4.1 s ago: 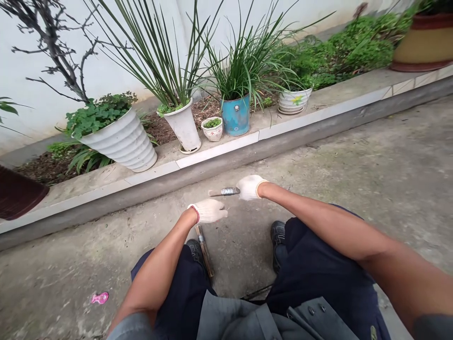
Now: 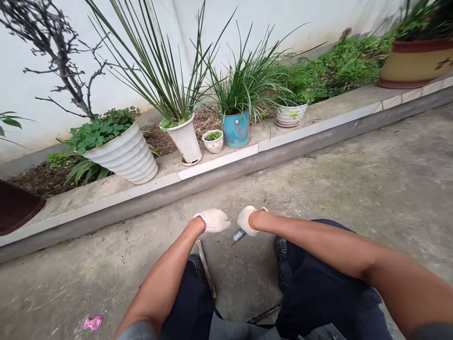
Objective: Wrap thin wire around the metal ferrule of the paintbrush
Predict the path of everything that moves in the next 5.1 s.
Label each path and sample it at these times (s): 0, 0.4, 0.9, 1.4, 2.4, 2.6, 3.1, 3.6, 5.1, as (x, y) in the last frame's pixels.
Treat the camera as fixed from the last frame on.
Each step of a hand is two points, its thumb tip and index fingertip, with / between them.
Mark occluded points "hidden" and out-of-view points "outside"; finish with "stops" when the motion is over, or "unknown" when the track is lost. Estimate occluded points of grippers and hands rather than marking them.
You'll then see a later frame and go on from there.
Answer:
paintbrush with wire-wrapped metal ferrule: (239, 235) (221, 191) (225, 225) (227, 196) (224, 197) (224, 197) (238, 233) (220, 197) (235, 238)
thin metal wire: hidden (226, 201) (218, 217) (227, 203) (222, 204) (221, 204) (230, 227) (221, 207) (230, 226)
left hand: (231, 225)/(227, 224) (227, 217)/(224, 226) (216, 216)/(212, 220) (227, 212)/(222, 219) (226, 217)/(219, 227) (221, 214)/(217, 224) (225, 224)/(217, 230) (225, 218)/(220, 226) (228, 218)/(223, 224)
right hand: (253, 235)/(250, 234) (234, 198)/(236, 197) (243, 233)/(245, 227) (240, 204)/(240, 201) unknown

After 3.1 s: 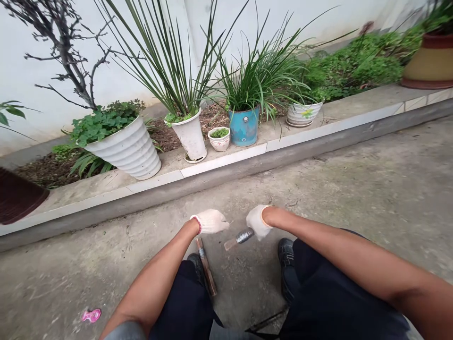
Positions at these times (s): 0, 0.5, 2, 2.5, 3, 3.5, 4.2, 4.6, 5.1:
paintbrush with wire-wrapped metal ferrule: (243, 237) (225, 198) (239, 244) (236, 208) (225, 219) (243, 236) (235, 246) (230, 229) (225, 210)
thin metal wire: (234, 230) (226, 209) (234, 229) hidden hidden hidden (232, 233) hidden hidden
left hand: (229, 226)/(220, 233) (229, 220)/(223, 228) (233, 221)/(226, 226) (237, 224)/(228, 229) (235, 224)/(232, 229) (240, 231)/(230, 236) (233, 223)/(228, 229) (237, 229)/(229, 235) (232, 226)/(228, 231)
right hand: (261, 240)/(260, 235) (234, 210)/(241, 210) (260, 250)/(261, 243) (252, 217)/(251, 213) (239, 236)/(241, 233) (259, 240)/(256, 236) (258, 256)/(258, 246) unknown

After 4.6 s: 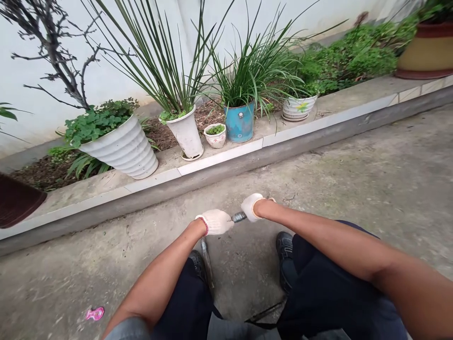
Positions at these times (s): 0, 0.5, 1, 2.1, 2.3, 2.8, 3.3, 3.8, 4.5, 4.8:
paintbrush with wire-wrapped metal ferrule: (227, 224) (222, 206) (243, 224) (237, 203) (225, 191) (241, 230) (224, 192) (242, 239) (224, 208) (224, 203)
thin metal wire: hidden hidden hidden (232, 211) (225, 202) (233, 221) (226, 203) (232, 222) (233, 226) (234, 228)
left hand: (234, 224)/(227, 230) (229, 221)/(226, 227) (233, 224)/(225, 229) (230, 220)/(221, 227) (228, 216)/(222, 224) (228, 213)/(221, 219) (228, 212)/(222, 221) (225, 212)/(219, 218) (224, 216)/(219, 221) (231, 218)/(223, 223)

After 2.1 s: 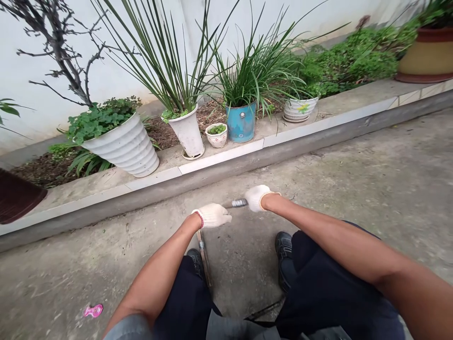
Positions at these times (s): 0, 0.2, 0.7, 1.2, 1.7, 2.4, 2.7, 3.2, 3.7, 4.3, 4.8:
paintbrush with wire-wrapped metal ferrule: (238, 202) (226, 190) (242, 228) (225, 191) (242, 238) (225, 206) (225, 202) (226, 195) (239, 243) (223, 198) (241, 238)
thin metal wire: (232, 210) (226, 200) (233, 219) (227, 201) (232, 220) (234, 224) (234, 226) (229, 205) (232, 226) (229, 207) (236, 227)
left hand: (230, 218)/(222, 225) (228, 214)/(222, 222) (228, 211)/(221, 218) (229, 211)/(223, 220) (226, 210)/(220, 216) (224, 215)/(219, 219) (231, 216)/(224, 222) (232, 215)/(224, 225) (230, 216)/(223, 222) (233, 218)/(227, 224) (233, 219)/(227, 225)
right hand: (250, 206)/(251, 203) (235, 201)/(240, 200) (259, 232)/(260, 225) (234, 202)/(241, 201) (260, 241)/(261, 233) (238, 222)/(243, 219) unknown

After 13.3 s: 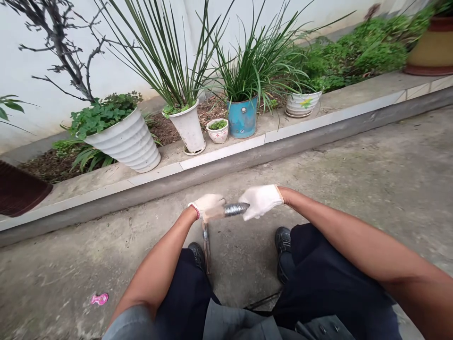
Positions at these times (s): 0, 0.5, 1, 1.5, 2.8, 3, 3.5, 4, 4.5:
paintbrush with wire-wrapped metal ferrule: (233, 209) (233, 195) (234, 209) (239, 199) (229, 191) (236, 226) (232, 195) (233, 220) (229, 188)
thin metal wire: (230, 199) (233, 203) hidden hidden (224, 199) (228, 215) (229, 203) (228, 200) (228, 197)
left hand: (224, 205)/(222, 209) (235, 213)/(229, 218) (224, 206)/(221, 211) (231, 213)/(224, 220) (223, 206)/(220, 212) (224, 210)/(220, 213) (230, 214)/(225, 218) unknown
right hand: (246, 220)/(250, 217) (249, 203)/(249, 200) (247, 222)/(250, 218) (255, 205)/(254, 202) (237, 205)/(242, 203) (253, 232)/(254, 228) (247, 203)/(248, 200) (250, 228)/(253, 226) (238, 198)/(244, 196)

